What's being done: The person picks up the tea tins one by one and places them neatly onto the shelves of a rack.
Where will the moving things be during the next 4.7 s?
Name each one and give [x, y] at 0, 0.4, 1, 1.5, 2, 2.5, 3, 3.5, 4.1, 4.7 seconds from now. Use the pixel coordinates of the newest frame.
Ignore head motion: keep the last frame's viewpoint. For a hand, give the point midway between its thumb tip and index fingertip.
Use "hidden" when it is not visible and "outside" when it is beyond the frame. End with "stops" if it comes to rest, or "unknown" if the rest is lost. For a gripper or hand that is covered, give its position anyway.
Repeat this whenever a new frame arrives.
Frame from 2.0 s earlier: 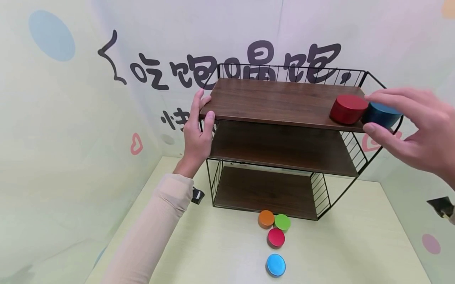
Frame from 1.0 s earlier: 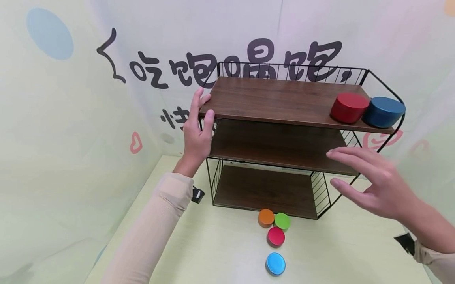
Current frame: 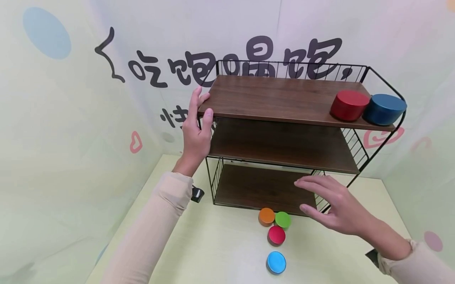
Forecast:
right hand: [291, 197] [283, 207] [273, 223] [271, 234] [268, 242] [265, 252] [264, 260] [265, 263] [265, 263] [267, 258]

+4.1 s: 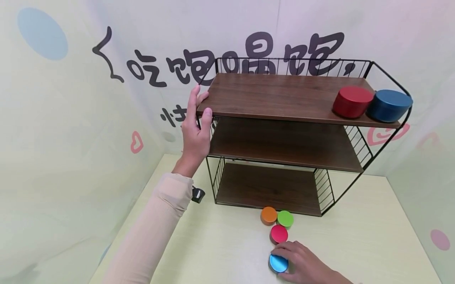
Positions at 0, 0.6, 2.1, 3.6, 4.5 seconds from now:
blue round tea tin: [279, 263] [281, 257] [282, 240] [286, 222] [289, 212]
right hand: [267, 263] [269, 258] [270, 242] [274, 225] [276, 216]

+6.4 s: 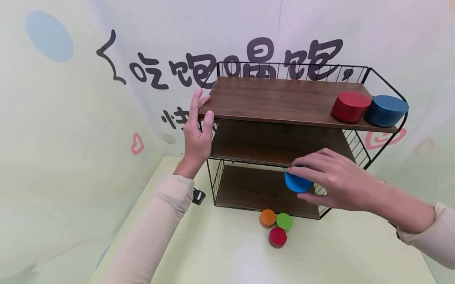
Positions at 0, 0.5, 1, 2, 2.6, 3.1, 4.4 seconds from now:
blue round tea tin: [299, 181] [303, 168] [311, 150] [316, 119] [316, 110] [318, 105] [316, 105]
right hand: [288, 186] [292, 173] [298, 156] [305, 124] [306, 110] [306, 104] [323, 110]

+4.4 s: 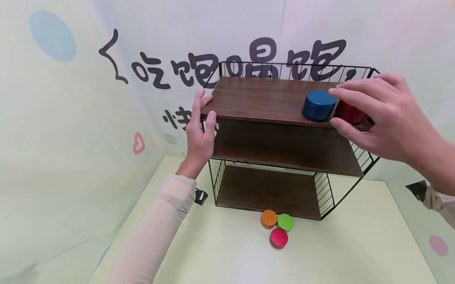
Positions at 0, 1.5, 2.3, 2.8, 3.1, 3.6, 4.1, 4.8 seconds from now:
right hand: [326, 110] [296, 176] [283, 198] [273, 211] [269, 220] [268, 231] [269, 235] [270, 239]

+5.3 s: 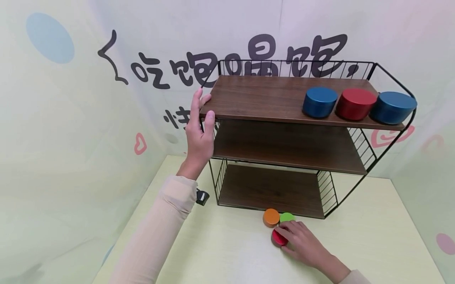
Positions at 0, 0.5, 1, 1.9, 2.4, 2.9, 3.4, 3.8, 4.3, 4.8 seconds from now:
red round tea tin: [280, 237] [280, 238] [280, 240] [275, 231] [275, 227] [274, 223] [275, 219] [276, 215] [278, 206] [273, 193]
right hand: [272, 238] [271, 237] [271, 239] [267, 232] [266, 227] [265, 223] [266, 219] [266, 216] [268, 208] [263, 196]

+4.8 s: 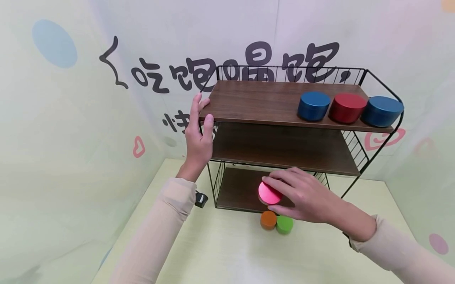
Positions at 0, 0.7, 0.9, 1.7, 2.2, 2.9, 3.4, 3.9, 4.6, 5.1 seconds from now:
red round tea tin: [270, 192] [273, 166] [273, 159] [279, 120] [280, 107] stops
right hand: [261, 196] [263, 170] [263, 164] [268, 127] [270, 111] [269, 106] [275, 104] [284, 126] [282, 169] [276, 190]

